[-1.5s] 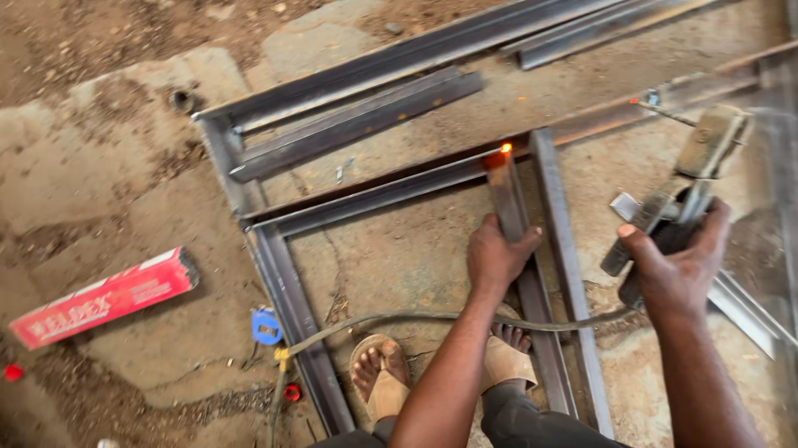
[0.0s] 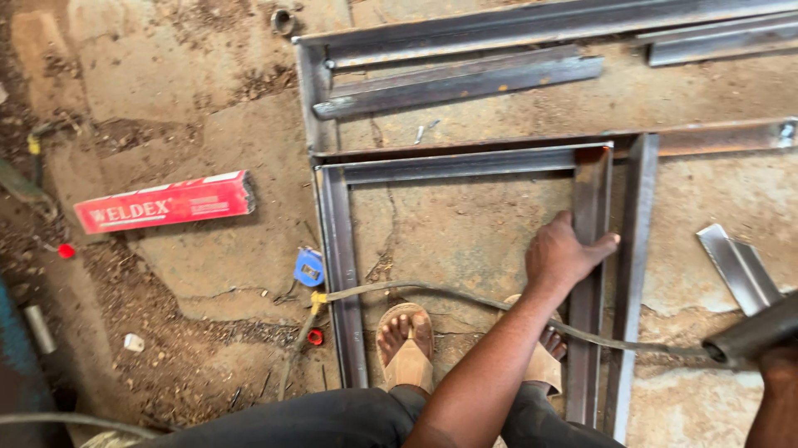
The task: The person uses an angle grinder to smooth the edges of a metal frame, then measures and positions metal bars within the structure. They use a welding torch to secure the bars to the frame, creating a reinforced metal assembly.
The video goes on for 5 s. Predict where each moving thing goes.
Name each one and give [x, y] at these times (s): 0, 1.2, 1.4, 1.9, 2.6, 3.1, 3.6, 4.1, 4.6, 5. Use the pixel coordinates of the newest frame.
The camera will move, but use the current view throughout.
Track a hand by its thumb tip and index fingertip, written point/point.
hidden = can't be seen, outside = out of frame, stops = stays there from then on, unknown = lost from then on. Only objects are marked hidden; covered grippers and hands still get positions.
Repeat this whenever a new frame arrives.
welding electrode holder: [754, 333] [736, 315] stops
blue tape measure: [309, 268] [309, 268] [316, 261] [289, 261] [304, 243] [353, 269] [281, 221] [268, 199] [270, 195] [262, 199]
long dark steel angle bar: [586, 286] [566, 264] stops
left hand: [617, 242]/[580, 228] [247, 286]/[250, 257] [313, 281]/[308, 238] [293, 275]/[278, 249] [301, 253]/[284, 233] [377, 285]/[370, 240] [292, 217]/[291, 215] [285, 193]/[281, 189] [283, 187]/[280, 186] [277, 193]/[274, 192]
right hand: [794, 296]/[775, 293] [606, 211]/[600, 172] [508, 282]/[492, 244] [343, 285]/[340, 261] [332, 267]/[331, 226] [372, 271]/[378, 260] [635, 184]/[650, 180] [571, 204]/[573, 205] [421, 246]/[423, 237] [378, 268]/[381, 254]

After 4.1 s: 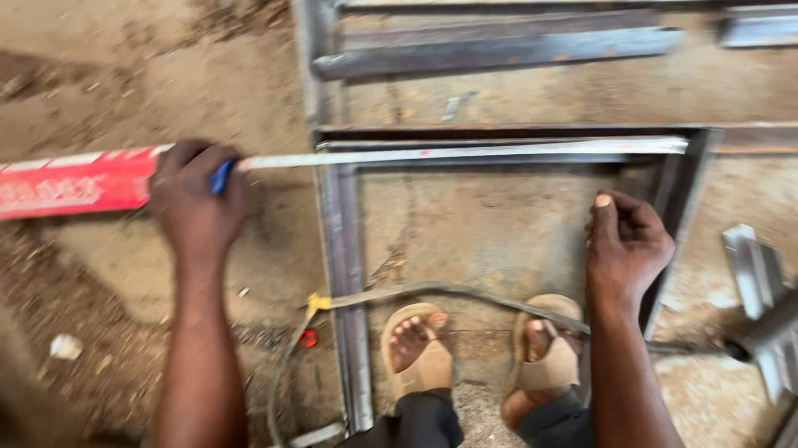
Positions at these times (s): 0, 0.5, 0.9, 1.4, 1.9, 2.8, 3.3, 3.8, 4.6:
blue tape measure: [222, 177] [219, 170] [205, 173] [201, 176] [188, 176] [209, 192] [215, 192] [214, 171] [195, 169]
long dark steel angle bar: [638, 199] [638, 199] [638, 199] [638, 199] [638, 199] [638, 199] [638, 199] [629, 302] [626, 304]
left hand: [243, 165]/[237, 159] [240, 156]/[234, 154] [231, 163]/[227, 163] [231, 168]/[224, 166] [232, 173]/[225, 169] [241, 185]/[235, 181] [234, 193]/[234, 183] [242, 163]/[237, 158] [238, 166]/[231, 162]
right hand: [603, 199]/[602, 198] [426, 237]/[427, 225] [368, 256]/[369, 238] [332, 254]/[337, 237] [329, 251]/[335, 233] [329, 251]/[328, 235] [476, 222]/[482, 219] [641, 242]/[643, 250] [632, 231]/[630, 247]

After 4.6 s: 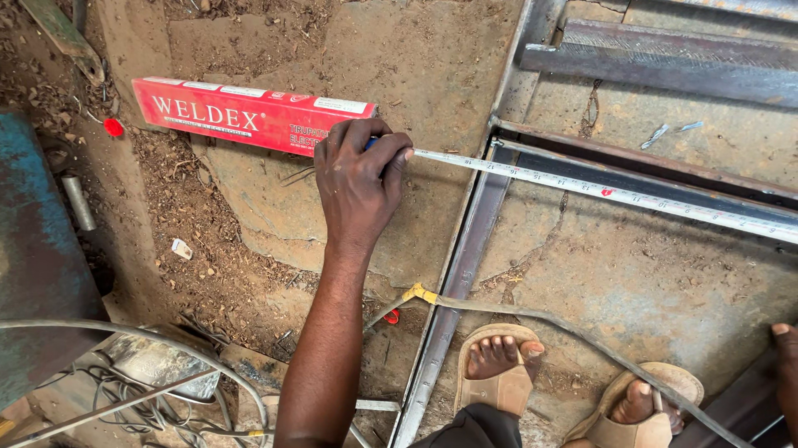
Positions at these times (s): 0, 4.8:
blue tape measure: [377, 146] [349, 151]
left hand: [410, 149]/[405, 143] [377, 156]/[374, 147]

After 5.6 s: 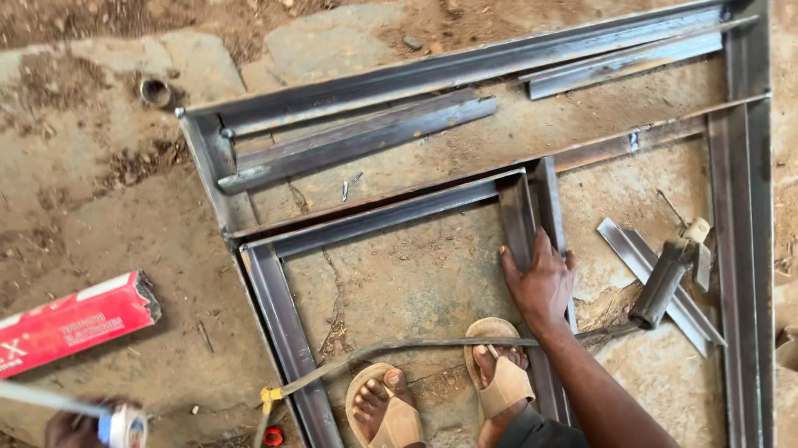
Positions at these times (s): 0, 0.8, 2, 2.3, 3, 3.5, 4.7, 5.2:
blue tape measure: [122, 427] [123, 373] hidden hidden hidden hidden [240, 430] [240, 430]
short steel angle bar: [675, 287] [675, 287] [623, 328] [631, 436] [765, 292] [671, 198] [639, 182] [635, 179]
long steel angle bar: [561, 292] [561, 292] [561, 292] [561, 292] [561, 292] [561, 292] [571, 339] [547, 340]
long dark steel angle bar: [532, 299] [539, 340] stops
left hand: [127, 395]/[128, 395] [140, 349]/[112, 359] unknown
right hand: [503, 250]/[541, 228] [550, 262]/[547, 250] [610, 361]/[627, 341] [614, 446]/[620, 433] [673, 290]/[655, 273] [590, 183]/[579, 175] [606, 177]/[592, 184] [608, 172]/[600, 184]

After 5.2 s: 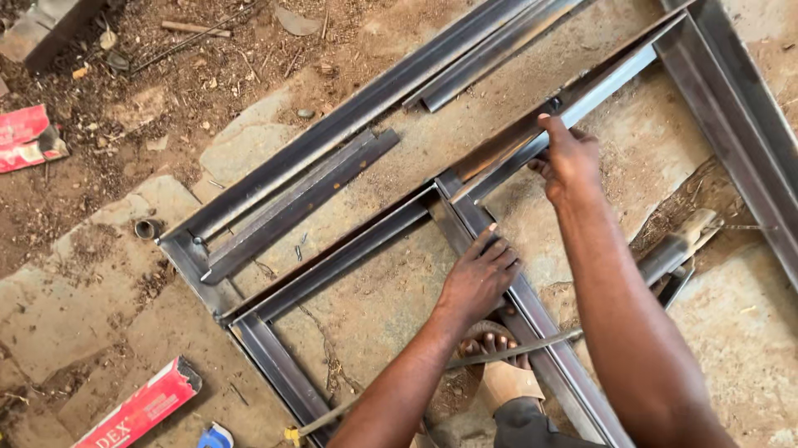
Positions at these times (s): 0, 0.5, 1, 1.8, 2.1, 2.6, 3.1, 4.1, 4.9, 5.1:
short steel angle bar: [567, 115] [566, 114] [553, 119] [550, 121] [549, 123] [551, 108] [536, 124] [545, 111] [545, 109] [553, 104]
long steel angle bar: [530, 311] [529, 318] [514, 286] [508, 286] [508, 286] [523, 291] stops
long purplish steel angle bar: [736, 143] [736, 143] [736, 143] [736, 143] [736, 143] [795, 229] [778, 232] [718, 157] [690, 103] [735, 174]
left hand: [500, 285]/[519, 260] [493, 291]/[513, 264] [486, 296]/[508, 259] [480, 302]/[506, 262] [481, 301]/[504, 261] [511, 193]/[510, 157] [475, 165]/[474, 139] [483, 158]/[488, 129] [489, 146]/[483, 128] [494, 155]/[488, 120]
right hand: [544, 117]/[559, 128] [535, 113]/[545, 128] [524, 120]/[565, 127] [528, 126]/[543, 132] [525, 127]/[553, 132] [647, 143]/[691, 121] [645, 147]/[683, 116] [663, 140]/[698, 117] [657, 122]/[702, 95] [644, 109]/[705, 68]

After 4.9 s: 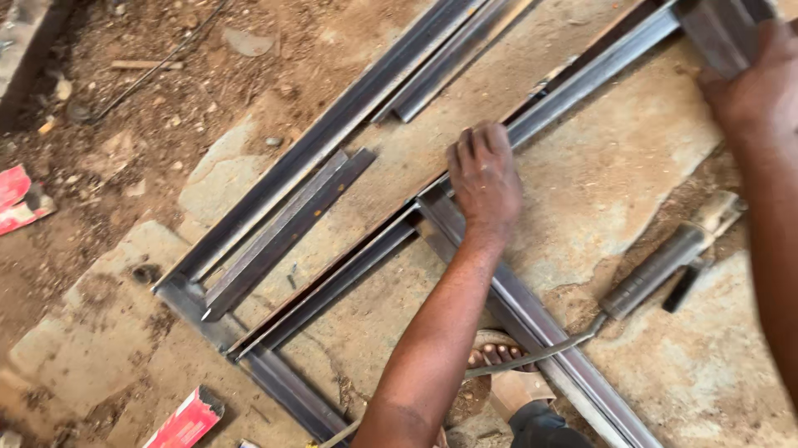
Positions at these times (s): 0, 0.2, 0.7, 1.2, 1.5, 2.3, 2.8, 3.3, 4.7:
welding electrode holder: [667, 258] [667, 258] [667, 258] [667, 258] [667, 258] [667, 258] [667, 258] [667, 258] [730, 250]
short steel angle bar: [561, 97] [570, 90] [555, 104] [555, 92] [550, 100] [547, 99] [550, 89] [561, 85] [541, 90]
long purplish steel angle bar: [742, 56] outside outside stops
left hand: [501, 146]/[493, 129] [509, 157]/[497, 120] [507, 156]/[504, 129] [508, 154]/[497, 126] [509, 149]/[501, 121] [505, 143]/[497, 121] [504, 136]/[495, 122] [507, 139]/[498, 120] [501, 134]/[489, 111]
right hand: [700, 79]/[756, 39] [682, 68]/[760, 8] [701, 1]/outside outside [667, 41]/[678, 39] [654, 28]/[654, 33] [666, 17]/[671, 22] [709, 13]/outside [711, 253]/[706, 237]

